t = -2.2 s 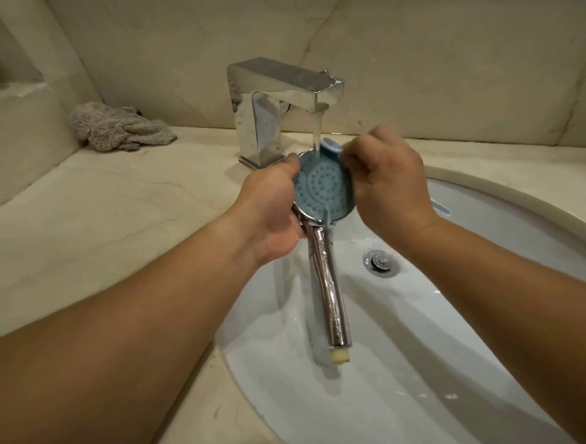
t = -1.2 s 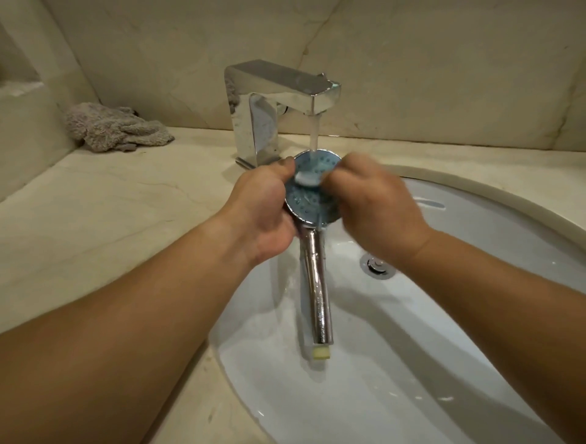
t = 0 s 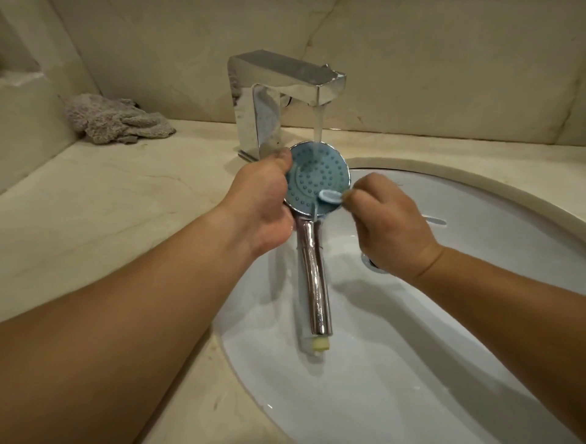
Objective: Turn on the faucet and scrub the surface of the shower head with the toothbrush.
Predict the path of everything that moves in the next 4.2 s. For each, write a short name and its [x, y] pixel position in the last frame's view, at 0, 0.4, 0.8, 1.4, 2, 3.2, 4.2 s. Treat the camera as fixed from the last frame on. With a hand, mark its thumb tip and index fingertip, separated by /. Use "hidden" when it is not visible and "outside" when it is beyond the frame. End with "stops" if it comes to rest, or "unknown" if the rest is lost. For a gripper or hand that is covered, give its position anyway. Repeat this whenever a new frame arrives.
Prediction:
chrome shower head with blue face: [311, 214] [316, 209] [311, 214] [323, 220] [316, 216] stops
white toothbrush with blue bristles: [336, 198] [356, 164] [326, 188] [342, 147] [335, 187] [312, 186] [320, 196]
left hand: [284, 155]/[307, 154] [285, 154]/[309, 151] [290, 157]/[311, 156] [304, 159]/[328, 165] [294, 155]/[315, 159] [295, 155]/[316, 157] [292, 157]/[315, 162]
right hand: [357, 200]/[350, 199] [376, 171]/[370, 176] [351, 190]/[345, 189] [354, 163]/[355, 164] [361, 189]/[350, 189] [339, 189]/[333, 187] [347, 197]/[338, 197]

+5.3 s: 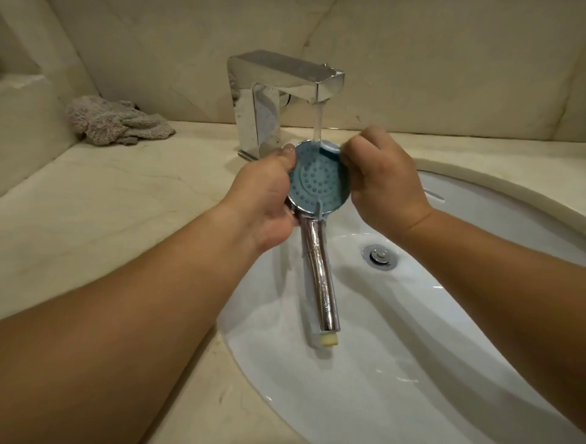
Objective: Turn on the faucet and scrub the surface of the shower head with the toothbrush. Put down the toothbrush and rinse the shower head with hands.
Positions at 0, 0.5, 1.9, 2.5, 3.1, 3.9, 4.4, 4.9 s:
white toothbrush with blue bristles: [335, 149] [331, 177] [335, 199] [380, 252] [396, 260] stops
right hand: [347, 157]/[348, 163] [356, 183]/[347, 185] [360, 205]/[351, 205] [400, 251]/[402, 257] [300, 193]/[327, 137] [297, 160]/[331, 145] [343, 142]/[327, 152] [311, 199]/[324, 149]

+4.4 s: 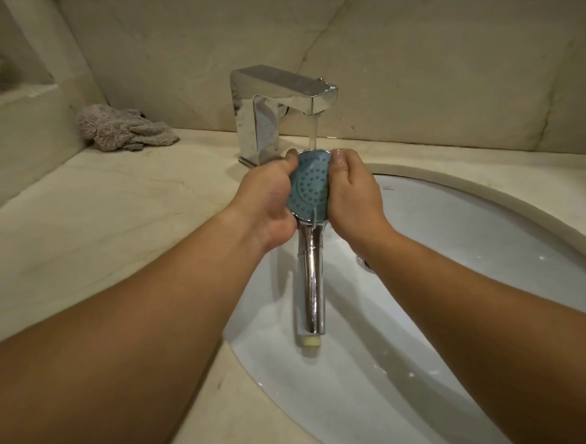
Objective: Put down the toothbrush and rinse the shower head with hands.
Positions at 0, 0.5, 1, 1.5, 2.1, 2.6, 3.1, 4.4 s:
right hand: [337, 151]/[323, 159] [307, 204]/[320, 157] [301, 195]/[326, 158] [292, 190]/[324, 159] [294, 174]/[318, 163] [314, 168]/[321, 159] [312, 158]/[323, 157] [319, 150]/[319, 156]

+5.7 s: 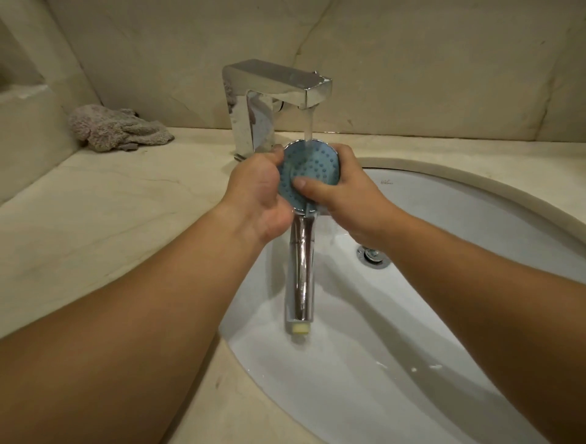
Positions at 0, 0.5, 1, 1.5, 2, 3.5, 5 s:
chrome shower head with blue face: [305, 210] [311, 209] [314, 209] [311, 208] [313, 208] [321, 201] [317, 209]
left hand: [286, 156]/[311, 153] [292, 161]/[320, 154] [291, 162]/[318, 159] [286, 161]/[311, 153] [282, 156]/[315, 152] [312, 163]/[314, 154] [287, 160]/[320, 159]
right hand: [295, 178]/[314, 156] [290, 179]/[323, 145] [290, 161]/[324, 151] [329, 148]/[313, 147] [312, 195]/[319, 147] [329, 173]/[327, 151] [289, 166]/[326, 144]

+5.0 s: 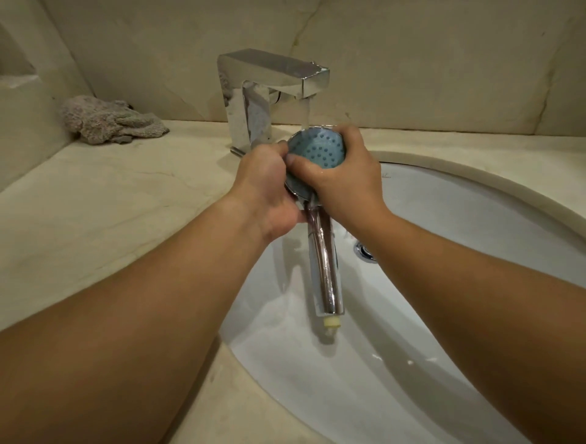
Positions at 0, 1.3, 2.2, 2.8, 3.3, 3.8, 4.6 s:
chrome shower head with blue face: [314, 202] [317, 204] [311, 199] [315, 197] [317, 197] [321, 198] [322, 214]
left hand: [284, 152]/[317, 152] [297, 144]/[326, 148] [289, 140]/[310, 142] [287, 141]/[314, 142] [296, 138]/[318, 143] [300, 139]/[327, 148] [277, 124]/[317, 133]
right hand: [285, 157]/[323, 136] [329, 125]/[328, 140] [321, 161]/[318, 137] [321, 157]/[323, 132] [333, 129]/[317, 151] [325, 134]/[310, 135] [300, 131]/[302, 118]

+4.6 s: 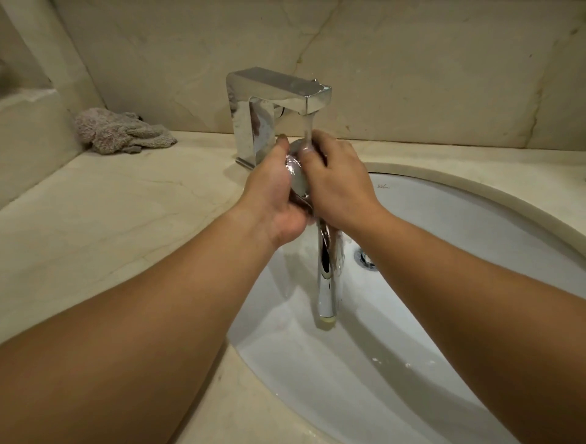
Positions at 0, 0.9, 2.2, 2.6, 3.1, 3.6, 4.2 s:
chrome shower head with blue face: [323, 222] [312, 189] [349, 272] [330, 273] [324, 249] [315, 237] [314, 237]
left hand: [281, 138]/[319, 146] [276, 122]/[312, 139] [311, 196]/[322, 199] [319, 197]/[320, 186] [321, 176]/[323, 160] [317, 167]/[318, 143] [317, 167]/[318, 140]
right hand: [303, 144]/[304, 131] [332, 159]/[304, 188] [315, 235]/[302, 203] [315, 233]/[324, 195] [308, 212]/[312, 184] [302, 205]/[307, 186] [303, 203]/[310, 186]

